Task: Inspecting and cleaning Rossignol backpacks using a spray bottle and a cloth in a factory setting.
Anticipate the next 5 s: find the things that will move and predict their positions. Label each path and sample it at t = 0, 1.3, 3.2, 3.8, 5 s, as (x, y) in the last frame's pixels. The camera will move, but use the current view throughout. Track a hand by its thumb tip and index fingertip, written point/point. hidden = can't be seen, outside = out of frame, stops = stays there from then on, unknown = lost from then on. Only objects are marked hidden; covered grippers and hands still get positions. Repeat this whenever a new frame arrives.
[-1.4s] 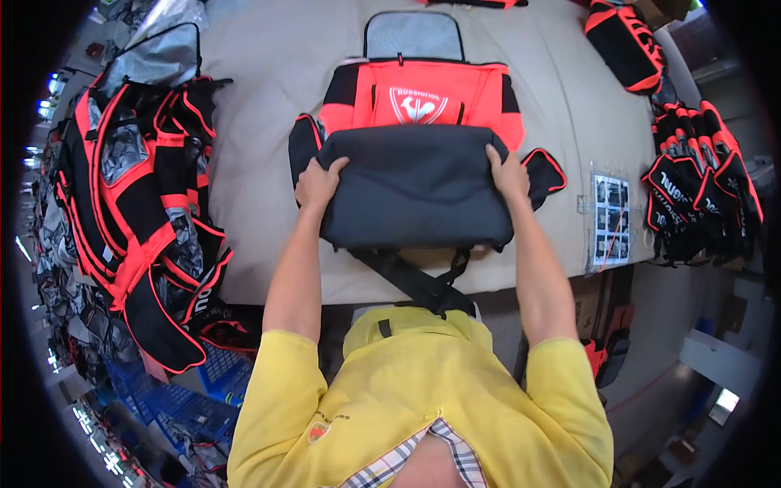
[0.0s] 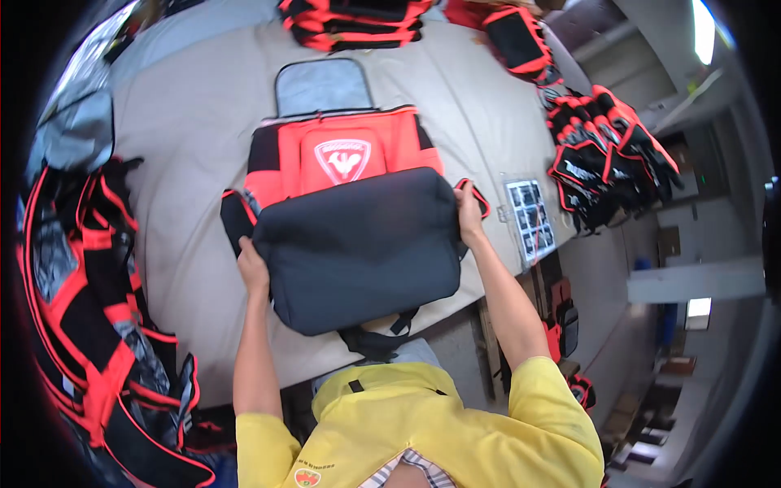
neon red and black Rossignol backpack: (351, 207) (354, 225) (387, 222) (371, 218) (426, 212)
black thread snips with orange cord: hidden hidden (511, 198) (422, 224) (431, 268)
left hand: (240, 243)/(257, 246) (343, 320)/(331, 332) (397, 252)/(393, 247) (392, 240)/(389, 239) (429, 239)/(428, 228)
right hand: (464, 181)/(438, 195) (399, 236)/(414, 221) (510, 197)/(513, 194) (432, 224)/(427, 217) (423, 278)/(414, 272)

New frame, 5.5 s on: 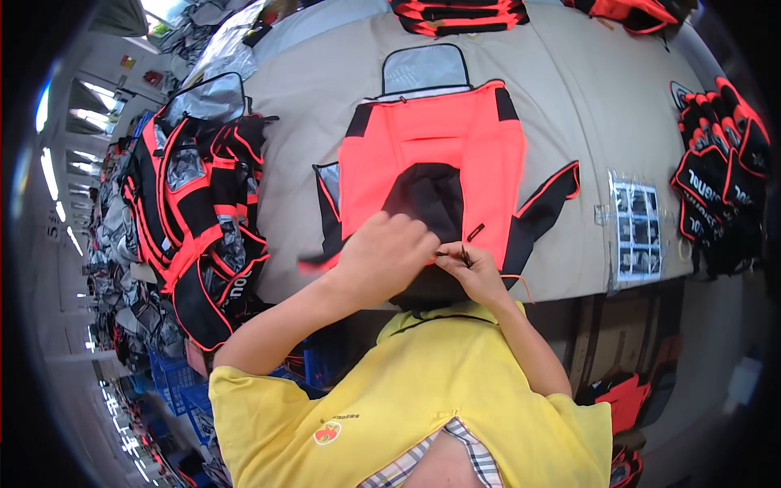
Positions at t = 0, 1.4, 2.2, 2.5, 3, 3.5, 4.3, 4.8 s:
neon red and black Rossignol backpack: (430, 189) (413, 194) stops
black thread snips with orange cord: (464, 256) (441, 270) (441, 269) (437, 269) (576, 263) (469, 269) (461, 260) (448, 271)
left hand: (422, 256)/(420, 249) (429, 284)/(434, 276) (428, 285)/(432, 277) (426, 285)/(432, 277) (417, 264)/(420, 256) (417, 275)/(417, 255) (429, 290)/(428, 280) (429, 280)/(432, 280)
right hand: (440, 261)/(438, 254) (452, 274)/(438, 260) (452, 271)/(437, 260) (446, 272)/(433, 262) (566, 252)/(542, 254) (456, 275)/(461, 255) (442, 268)/(453, 278) (439, 273)/(437, 262)

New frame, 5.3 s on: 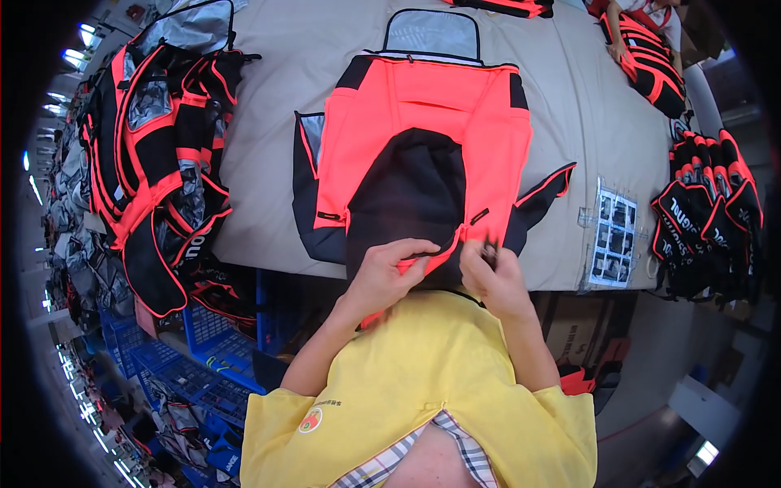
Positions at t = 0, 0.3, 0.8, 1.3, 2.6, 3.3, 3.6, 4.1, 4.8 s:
black thread snips with orange cord: (489, 253) (483, 256) (454, 257) (460, 249) (466, 245) (465, 242) (455, 242) (460, 260) (444, 241)
left hand: (427, 261)/(430, 246) (424, 259)/(425, 240) (420, 267)/(419, 257) (420, 255)/(423, 246) stops
right hand: (466, 258)/(468, 271) (464, 255)/(459, 242) (445, 260)/(440, 253) (458, 258)/(465, 241) (451, 257)/(458, 236) (456, 254)/(469, 237) (450, 246)/(462, 235) (449, 264)/(458, 252) (441, 248)/(454, 236)

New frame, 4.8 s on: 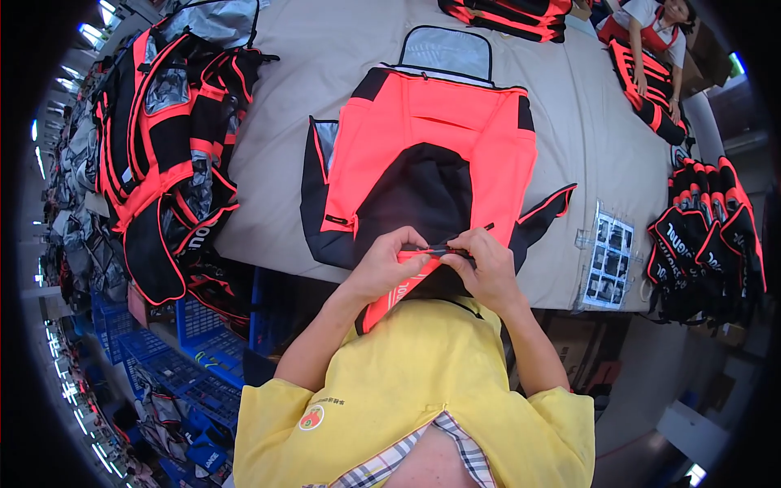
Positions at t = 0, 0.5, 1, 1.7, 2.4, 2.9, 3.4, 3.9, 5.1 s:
black thread snips with orange cord: (448, 251) (455, 254) (452, 258) (460, 273) (447, 268) (447, 270) stops
left hand: (425, 260)/(425, 254) (425, 255)/(425, 252) (418, 252)/(420, 262) (418, 261)/(423, 269) stops
right hand: (444, 258)/(457, 247) (449, 260)/(462, 251) (450, 263)/(462, 253) (456, 279)/(466, 268) (443, 277)/(459, 266) (443, 280)/(460, 270) (447, 281)/(464, 272) (447, 283)/(465, 275) (443, 286)/(461, 280)

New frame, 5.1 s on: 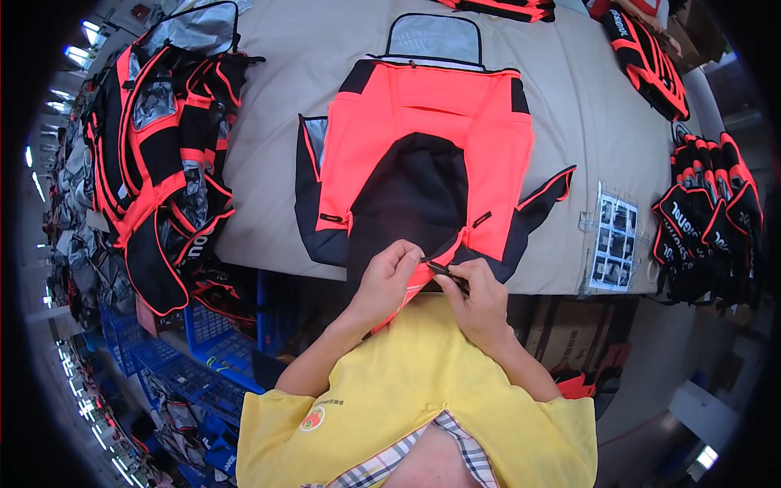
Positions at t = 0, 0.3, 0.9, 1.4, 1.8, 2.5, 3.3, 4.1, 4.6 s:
black thread snips with orange cord: (444, 271) (455, 272) (443, 270) (445, 270) (454, 275) (449, 278) (556, 248) stops
left hand: (416, 253)/(421, 261) (420, 255)/(419, 255) (412, 253)/(419, 261) (415, 253)/(422, 262) (417, 255)/(423, 263) (419, 257)/(424, 265) (412, 261)/(412, 268) (404, 273)/(410, 268) (437, 338)/(446, 318)
right hand: (442, 279)/(459, 272) (452, 277)/(466, 272) (438, 276)/(453, 268) (441, 277)/(455, 271) (447, 281)/(463, 275) (446, 284)/(462, 278) (481, 253)/(485, 252) (474, 278)/(470, 285) (459, 262)/(458, 276)

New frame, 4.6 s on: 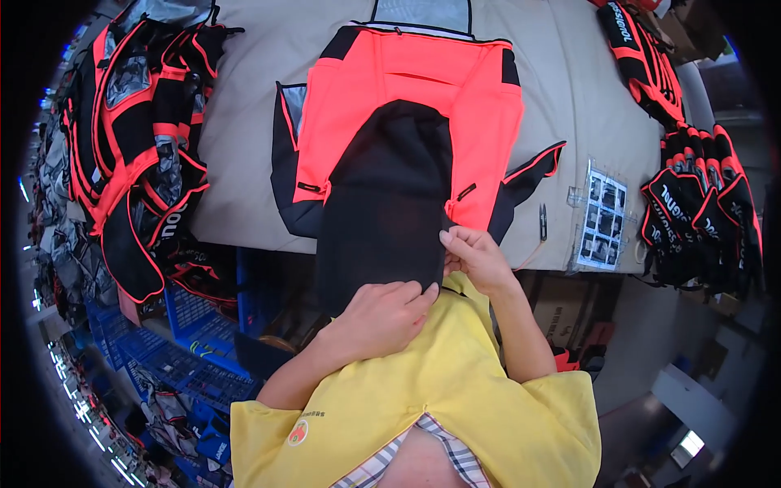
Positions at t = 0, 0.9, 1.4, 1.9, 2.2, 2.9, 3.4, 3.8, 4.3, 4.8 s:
neon red and black Rossignol backpack: (403, 137) (393, 148) (407, 126) (405, 122) (407, 123) (404, 127) (418, 129) (403, 111) (403, 121) (402, 121)
left hand: (424, 314)/(433, 293) (319, 269)/(322, 267) (341, 238)/(330, 223) (416, 230)/(403, 222) (418, 233)/(400, 225) (408, 249)/(412, 224) (405, 228)/(389, 224) (397, 106)/(403, 95) (390, 129)/(404, 111) (389, 126)/(403, 107)
right hand: (444, 232)/(445, 247) (441, 239)/(449, 254) (429, 249)/(440, 271) (410, 145)/(411, 139) (422, 143)/(424, 144) (378, 235)/(377, 223) (407, 147)/(408, 149) (430, 89)/(434, 89) (440, 99)/(442, 97) (438, 96)/(441, 94)

